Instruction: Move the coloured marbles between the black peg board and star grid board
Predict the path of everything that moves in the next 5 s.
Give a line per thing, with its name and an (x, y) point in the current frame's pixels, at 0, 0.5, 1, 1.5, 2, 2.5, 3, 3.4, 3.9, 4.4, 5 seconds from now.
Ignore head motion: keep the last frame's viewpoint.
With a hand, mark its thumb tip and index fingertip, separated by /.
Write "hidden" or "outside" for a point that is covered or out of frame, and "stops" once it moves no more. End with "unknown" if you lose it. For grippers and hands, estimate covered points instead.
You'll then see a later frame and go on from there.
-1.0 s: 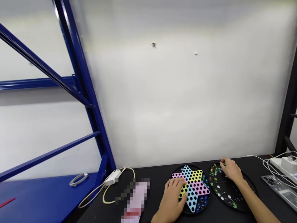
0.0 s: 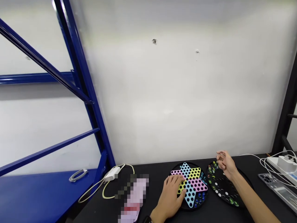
star grid board: (189, 185) (189, 185) (189, 185) (189, 185) (191, 193) (194, 198) (194, 199) (194, 199) (194, 199) (190, 196) (190, 195)
left hand: (185, 190)/(186, 182) (184, 190)/(186, 182) (185, 189)/(186, 182) (185, 189)/(186, 182) (187, 194)/(186, 191) (188, 198)/(185, 200) (188, 199)/(186, 200) (189, 199)/(186, 200) (189, 204)/(186, 200) (186, 195)/(183, 194) (185, 192)/(182, 193)
right hand: (220, 151)/(217, 154) (210, 164)/(212, 168) (213, 156)/(213, 161) (208, 170)/(210, 173) (210, 152)/(207, 159) (195, 172)/(197, 175) (195, 173)/(198, 178) (193, 170)/(195, 175) (212, 155)/(209, 165) (217, 162)/(218, 167) (214, 177)/(212, 175)

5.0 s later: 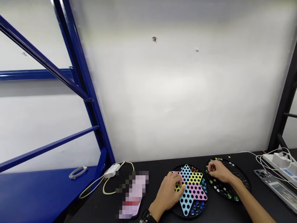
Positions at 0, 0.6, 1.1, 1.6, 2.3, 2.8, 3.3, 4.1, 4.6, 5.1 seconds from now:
right hand: (211, 174)/(210, 172) (207, 166)/(208, 167) (218, 155)/(220, 161) (226, 151)/(222, 155) (226, 150)/(222, 153) (217, 159)/(215, 158) (222, 151)/(219, 152) (232, 165)/(234, 176) (211, 169)/(212, 174) (197, 152)/(199, 161)

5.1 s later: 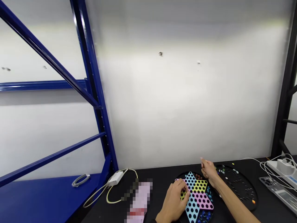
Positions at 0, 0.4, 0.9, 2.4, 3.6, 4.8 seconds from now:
left hand: (187, 192)/(187, 194) (188, 194)/(188, 196) (188, 193)/(188, 196) (191, 189)/(191, 174) (187, 186)/(188, 181) (187, 187)/(188, 181)
right hand: (201, 158)/(203, 167) (176, 173)/(182, 178) (181, 175)/(179, 173) (234, 169)/(233, 168) (231, 159)/(228, 162) (223, 162)/(225, 168)

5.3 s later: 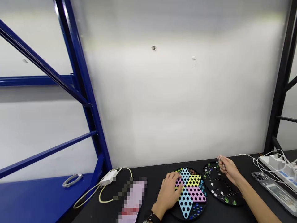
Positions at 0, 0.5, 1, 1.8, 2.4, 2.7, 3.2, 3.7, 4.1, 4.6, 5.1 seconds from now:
handful of clear white marbles: (221, 164) hidden hidden (210, 162) (198, 179) (190, 189) (176, 208) stops
left hand: (181, 184)/(182, 179) (181, 185)/(183, 179) (180, 184)/(183, 179) (175, 175)/(178, 173) (169, 170)/(172, 173) (168, 169)/(170, 172) (169, 171)/(171, 171) (172, 172)/(173, 173) (173, 172)/(174, 174) stops
right hand: (219, 157)/(219, 162) (210, 169)/(210, 172) unknown

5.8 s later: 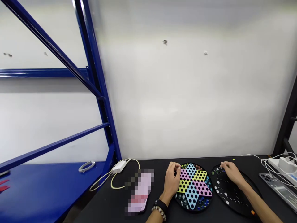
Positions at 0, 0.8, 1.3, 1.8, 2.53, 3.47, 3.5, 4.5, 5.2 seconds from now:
round black peg board with printed back: (236, 190) (236, 190) (236, 190) (236, 190) (236, 190) (236, 190) (236, 190) (236, 190) (191, 184)
left hand: (180, 166)/(181, 170) (176, 163)/(178, 167) (168, 161)/(171, 164) (157, 164)/(164, 165) (176, 167)/(177, 169) (170, 163)/(173, 167) (169, 163)/(173, 166) unknown

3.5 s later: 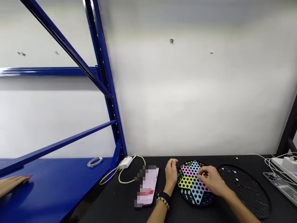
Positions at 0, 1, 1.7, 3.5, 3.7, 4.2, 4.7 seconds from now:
round black peg board with printed back: (245, 190) (245, 190) (197, 180) (199, 181) stops
right hand: (200, 174)/(199, 179) (249, 204)/(251, 207) (206, 160)/(205, 161) (204, 182)/(203, 164) (205, 182)/(203, 164) (203, 177)/(204, 162) (205, 165)/(206, 160)

